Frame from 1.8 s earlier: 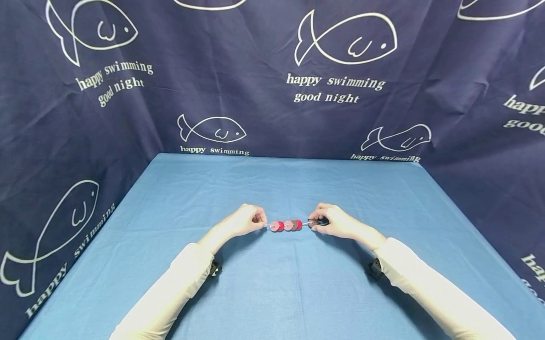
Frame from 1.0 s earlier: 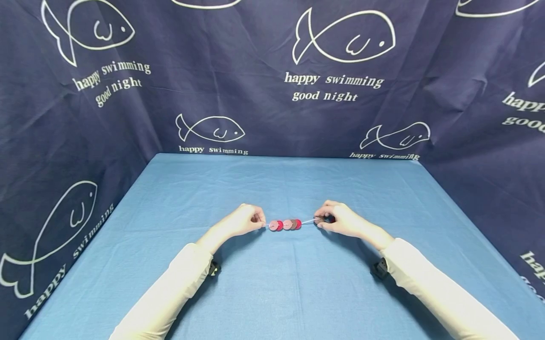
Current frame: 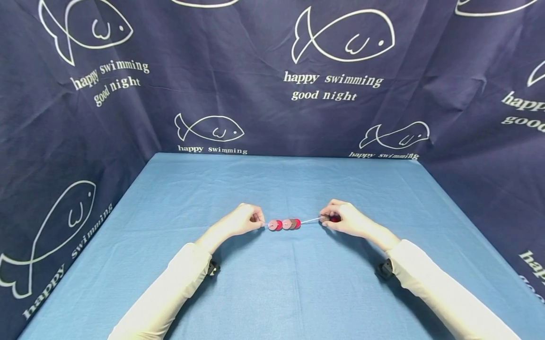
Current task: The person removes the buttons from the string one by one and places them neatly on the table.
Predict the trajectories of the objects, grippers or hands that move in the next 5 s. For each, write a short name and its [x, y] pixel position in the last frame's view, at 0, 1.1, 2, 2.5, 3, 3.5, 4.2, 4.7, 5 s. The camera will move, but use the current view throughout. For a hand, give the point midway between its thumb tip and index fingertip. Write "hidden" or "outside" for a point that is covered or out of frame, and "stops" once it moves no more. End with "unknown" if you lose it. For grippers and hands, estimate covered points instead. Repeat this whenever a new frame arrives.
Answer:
brown button: [324, 218] [329, 219] [335, 219] [339, 218] [345, 217] [353, 218] [357, 220] stops
right hand: [327, 220] [334, 220] [340, 220] [344, 220] [350, 218] [358, 219] [362, 220] stops

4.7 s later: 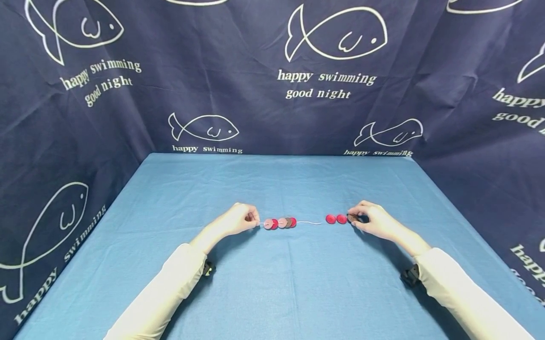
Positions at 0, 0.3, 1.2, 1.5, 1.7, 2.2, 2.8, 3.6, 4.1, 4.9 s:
right hand: [358, 219] [358, 220] [355, 221] [355, 219] [354, 216] [346, 214] [334, 212] [317, 213] [309, 213] [300, 217]

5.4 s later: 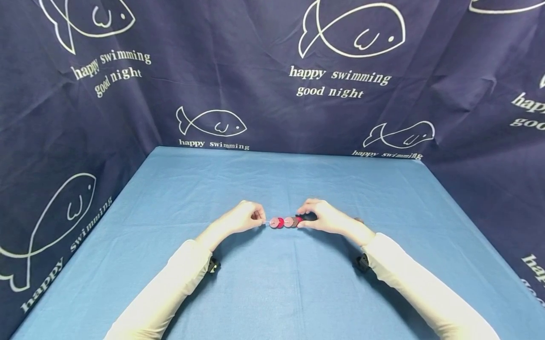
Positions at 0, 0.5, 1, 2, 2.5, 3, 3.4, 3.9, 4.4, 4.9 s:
red button: [299, 220] [300, 220] [300, 220] [302, 219] [306, 221] [310, 220] [313, 219] [316, 219] [320, 218] [323, 218]
right hand: [303, 221] [300, 224] [300, 226] [303, 222] [310, 223] [313, 223] [316, 221] [320, 221] [323, 219] [327, 220]

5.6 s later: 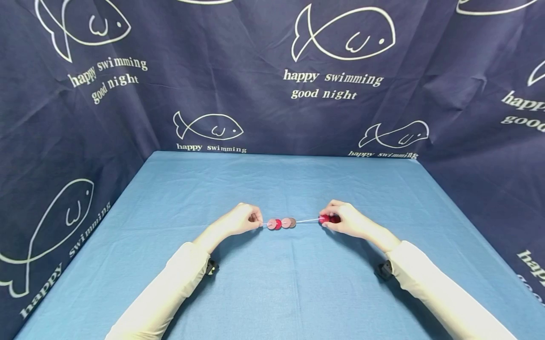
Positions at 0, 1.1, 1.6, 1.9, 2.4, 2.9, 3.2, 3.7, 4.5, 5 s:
red button: [324, 219] [328, 219] [332, 218] [335, 218] [339, 219] [344, 219] [346, 218] [351, 216] [357, 215] [362, 216]
right hand: [327, 221] [333, 220] [336, 219] [339, 219] [342, 220] [348, 221] [351, 220] [355, 218] [362, 218] [367, 217]

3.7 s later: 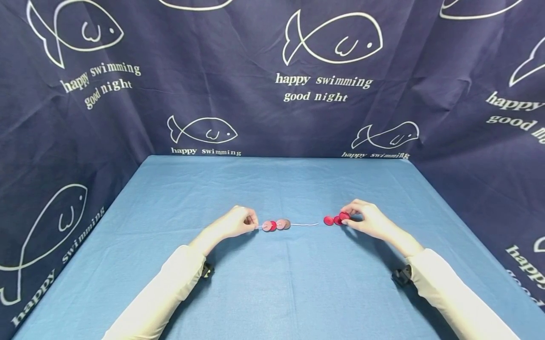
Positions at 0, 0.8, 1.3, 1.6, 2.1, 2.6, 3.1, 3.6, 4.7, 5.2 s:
red button: [344, 216] [350, 215] [355, 215] [356, 215] [357, 216] [359, 217] stops
right hand: [348, 218] [355, 217] [360, 216] [361, 216] [362, 216] [363, 218] [364, 220] [364, 221] [364, 220] [360, 213]

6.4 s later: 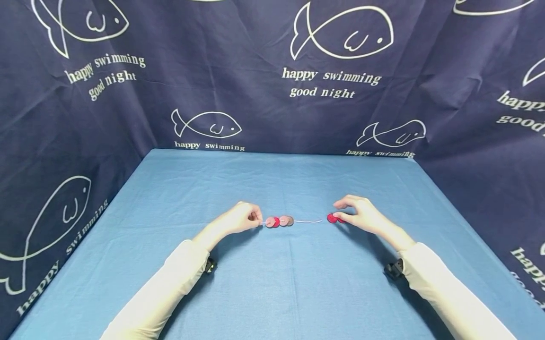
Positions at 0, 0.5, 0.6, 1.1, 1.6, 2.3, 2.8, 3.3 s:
white string: [293, 221] [292, 221] [292, 221] [291, 220] [289, 221] [284, 221] stops
right hand: [341, 211] [330, 212] [328, 212] [317, 212] [306, 213] [299, 216] [295, 220] [293, 223]

